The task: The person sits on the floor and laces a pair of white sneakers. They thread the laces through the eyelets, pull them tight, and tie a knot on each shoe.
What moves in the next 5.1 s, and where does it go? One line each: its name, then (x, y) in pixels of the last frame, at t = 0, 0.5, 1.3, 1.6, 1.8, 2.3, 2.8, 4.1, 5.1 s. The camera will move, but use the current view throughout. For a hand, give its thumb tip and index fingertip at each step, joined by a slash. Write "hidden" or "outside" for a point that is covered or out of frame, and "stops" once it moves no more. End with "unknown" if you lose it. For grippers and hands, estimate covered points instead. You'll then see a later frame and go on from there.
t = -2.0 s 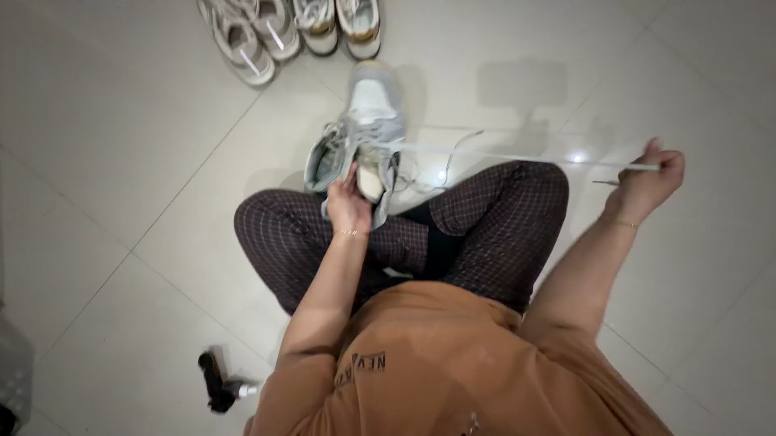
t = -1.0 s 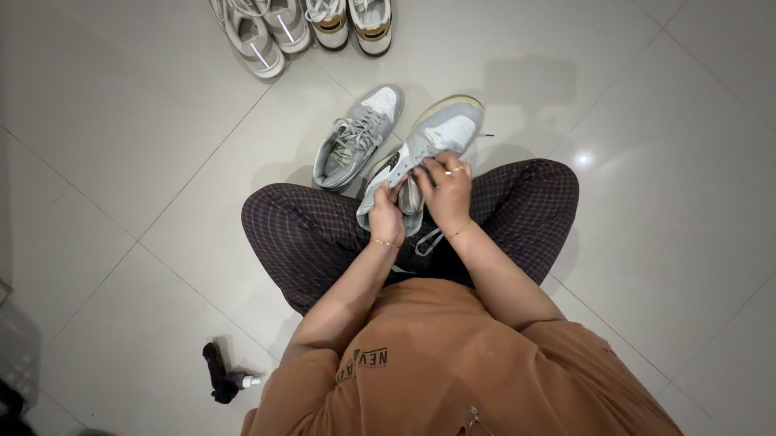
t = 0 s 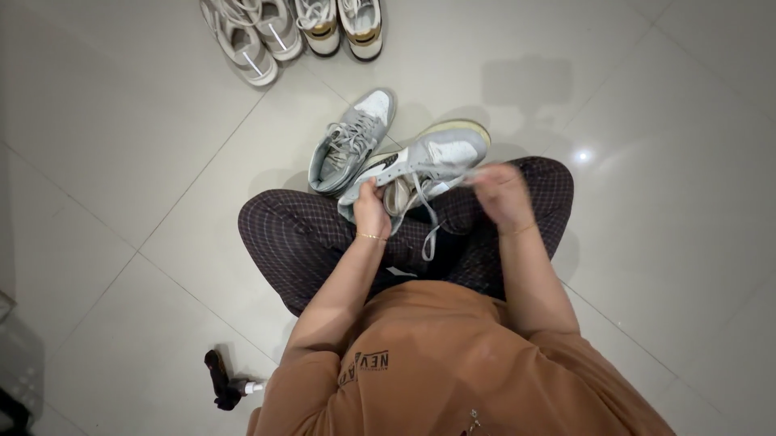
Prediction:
grey and white high-top sneaker: (417, 167) (416, 167) (412, 155) (416, 166) (416, 166) (412, 156) (413, 161) (411, 158) (394, 141)
grey shoelace: (432, 187) (431, 183) (476, 153) (444, 180) (434, 179) (452, 181) (423, 166) (466, 167) (445, 161)
left hand: (370, 179)/(380, 172) (377, 180)/(390, 174) (371, 174)/(383, 166) (380, 180)/(391, 175) (381, 180)/(390, 174) (373, 174)/(385, 166) (373, 176)/(385, 168) (363, 170)/(371, 165) (348, 168)/(360, 159)
right hand: (478, 176)/(474, 175) (442, 169)/(451, 155) (610, 133)/(610, 133) (472, 163)/(472, 155) (430, 169)/(431, 162) (506, 156)/(506, 155) (414, 183)/(422, 171) (558, 140)/(553, 158) (537, 161)/(542, 163)

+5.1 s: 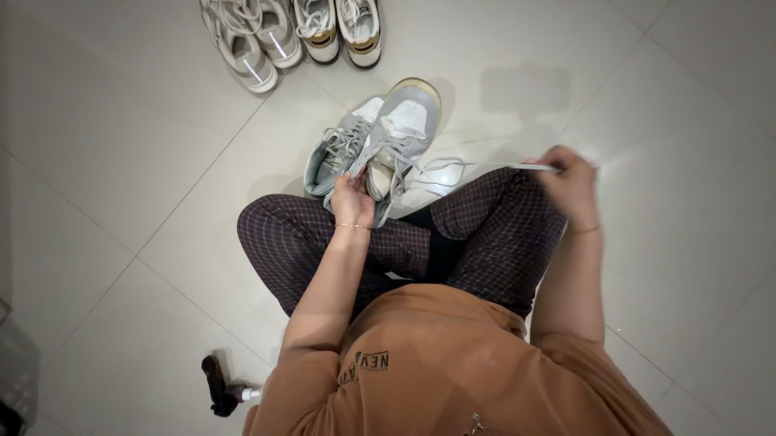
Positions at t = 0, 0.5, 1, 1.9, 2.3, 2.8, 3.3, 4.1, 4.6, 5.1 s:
grey and white high-top sneaker: (392, 145) (408, 164) (417, 171) (415, 164) (412, 167) (412, 173) (431, 171) (421, 173) (417, 168) (416, 174)
grey shoelace: (443, 165) (415, 199) (422, 201) (416, 205) (416, 207) (423, 203) (435, 195) (456, 185) (436, 181) (437, 184)
left hand: (346, 172)/(358, 163) (369, 180)/(377, 171) (381, 181)/(388, 174) (375, 179)/(384, 170) (379, 180)/(392, 174) (376, 182)/(385, 174) (385, 178)/(394, 174) (379, 175)/(388, 170) (378, 177)/(388, 171) (386, 180)/(395, 174)
right hand: (534, 164)/(538, 166) (425, 165)/(433, 161) (438, 175)/(448, 175) (421, 166)/(424, 159) (422, 167)/(428, 167) (426, 189)/(426, 186) (499, 192)/(492, 208) (539, 195)/(521, 171) (499, 156)/(505, 151) (446, 171)/(449, 168)

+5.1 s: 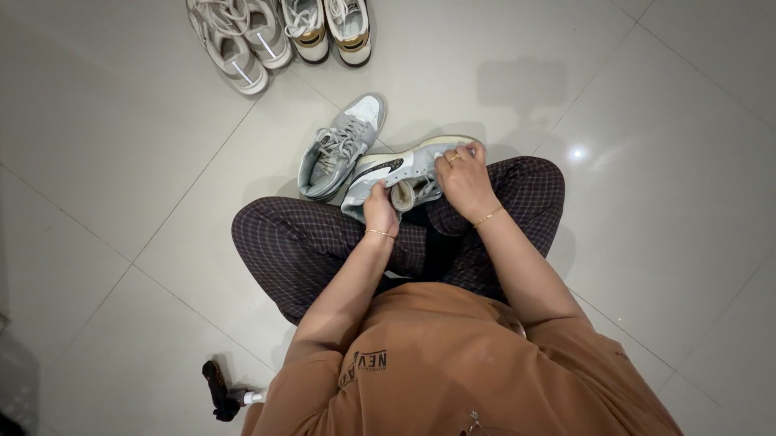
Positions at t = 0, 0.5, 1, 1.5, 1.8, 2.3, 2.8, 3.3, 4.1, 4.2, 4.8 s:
grey and white high-top sneaker: (410, 174) (413, 175) (416, 179) (419, 177) (416, 170) (431, 160) (418, 178) (415, 174) (408, 169) (403, 167) (401, 162)
grey shoelace: (430, 184) (483, 163) (436, 188) (447, 184) (441, 181) (448, 180) (446, 185) (463, 176) (472, 167) (477, 153) (495, 155)
left hand: (380, 181)/(389, 175) (380, 182)/(391, 177) (386, 183)/(397, 179) (383, 183)/(392, 177) (377, 180)/(387, 173) (385, 174)/(393, 168) (378, 180)/(388, 176) (376, 178)/(383, 172) (368, 174)/(375, 169) (364, 174)/(372, 170) (362, 174)/(367, 169)
right hand: (438, 171)/(441, 168) (583, 136)/(585, 133) (445, 174)/(442, 166) (535, 127)/(534, 127) (436, 185)/(446, 165) (439, 193)/(458, 198) (475, 167)/(482, 174) (510, 142)/(520, 153) (583, 120)/(586, 139) (603, 111)/(596, 130) (641, 114)/(627, 149)

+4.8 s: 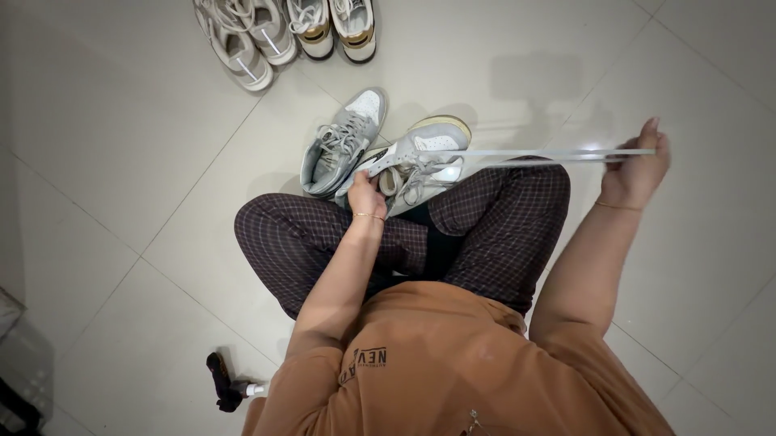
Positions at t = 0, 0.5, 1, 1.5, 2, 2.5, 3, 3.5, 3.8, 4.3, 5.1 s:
grey and white high-top sneaker: (404, 161) (404, 158) (407, 163) (409, 160) (401, 149) (365, 121) (408, 151) (404, 145) (404, 156) (390, 152) (398, 165)
grey shoelace: (497, 155) (498, 156) (482, 157) (420, 163) (411, 156) (451, 141) (414, 159) (409, 165) (412, 166) (465, 173) (420, 168)
left hand: (364, 172)/(369, 167) (364, 170)/(369, 165) (363, 170)/(376, 176) (360, 169)/(371, 164) (355, 166)/(366, 161) (330, 155)/(341, 151) (370, 165)/(384, 165) (368, 164)/(381, 164) (360, 167)/(372, 166) (339, 157)/(351, 153) (357, 167)/(361, 160)
right hand: (648, 115)/(633, 151) (651, 123)/(645, 154) (620, 113)/(621, 129) (417, 170)/(425, 160) (420, 158)/(426, 153) (582, 104)/(584, 113) (410, 158)/(421, 148) (402, 161)/(412, 150) (401, 182)/(419, 186) (563, 181)/(569, 189) (416, 164)/(418, 160)

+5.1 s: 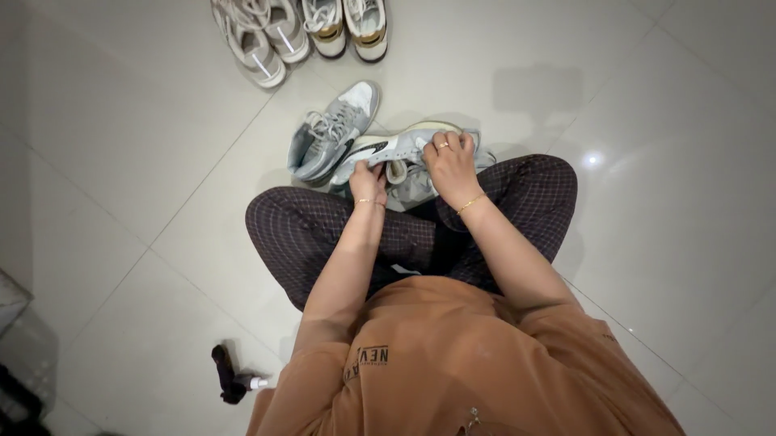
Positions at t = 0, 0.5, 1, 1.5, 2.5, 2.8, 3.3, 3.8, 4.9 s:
grey and white high-top sneaker: (404, 159) (395, 162) (409, 163) (413, 162) (389, 127) (393, 128) (373, 121) (397, 123) (403, 100)
grey shoelace: (427, 160) (425, 166) (518, 159) (501, 168) (476, 163) (475, 164) (542, 150) (510, 166) (501, 164)
left hand: (364, 160)/(367, 154) (361, 156)/(371, 157) (369, 156)/(376, 149) (372, 158)/(382, 153) (347, 155)/(356, 148) (350, 153)/(361, 148) (336, 151)/(347, 144) (392, 162)/(375, 146) (405, 162)/(393, 147)
right hand: (425, 154)/(427, 150) (432, 181)/(436, 179) (721, 157)/(714, 150) (437, 165)/(441, 156) (416, 160)/(427, 144) (404, 149)/(410, 149) (603, 108)/(593, 125) (398, 161)/(426, 141) (454, 165)/(461, 147)

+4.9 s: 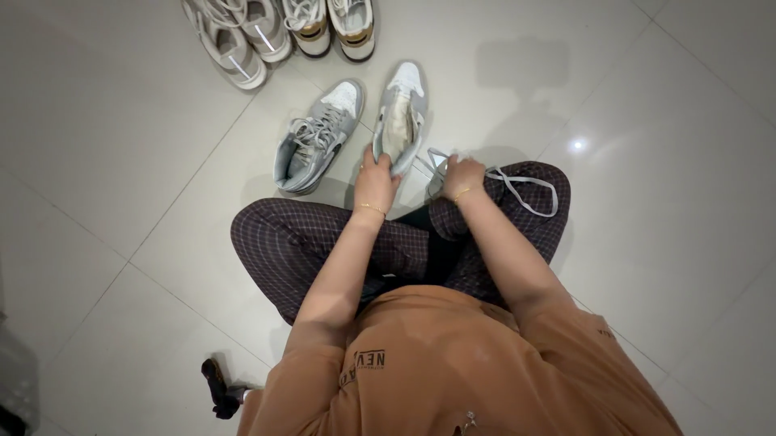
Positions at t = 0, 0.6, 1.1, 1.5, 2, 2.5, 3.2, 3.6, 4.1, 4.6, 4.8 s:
grey and white high-top sneaker: (399, 119) (384, 132) (362, 157) stops
grey and white high-top sneaker: (319, 136) (319, 136) (321, 129) (330, 136) (311, 135) (316, 139) (320, 136) (353, 138) stops
grey shoelace: (497, 177) (442, 93) (390, 92) (381, 120) (376, 44) (381, 116) (379, 147) stops
left hand: (399, 177)/(388, 162) (416, 178)/(396, 155) (314, 155)/(303, 154) (335, 142)/(330, 149) (323, 136)/(309, 147) (329, 144)/(313, 147) (328, 147)/(337, 155) (345, 148)/(354, 152) (336, 156)/(362, 146) (357, 157)/(361, 153) (362, 161)/(366, 159)
right hand: (449, 176)/(456, 158) (455, 62)/(466, 85) (429, 48)/(438, 85) (386, 123)/(390, 121) (444, 25)/(431, 33) (396, 100)/(393, 98) (328, 178)/(342, 179) (364, 173)/(372, 174) (381, 188)/(383, 177) (378, 189)/(378, 181) (384, 187)/(384, 181)

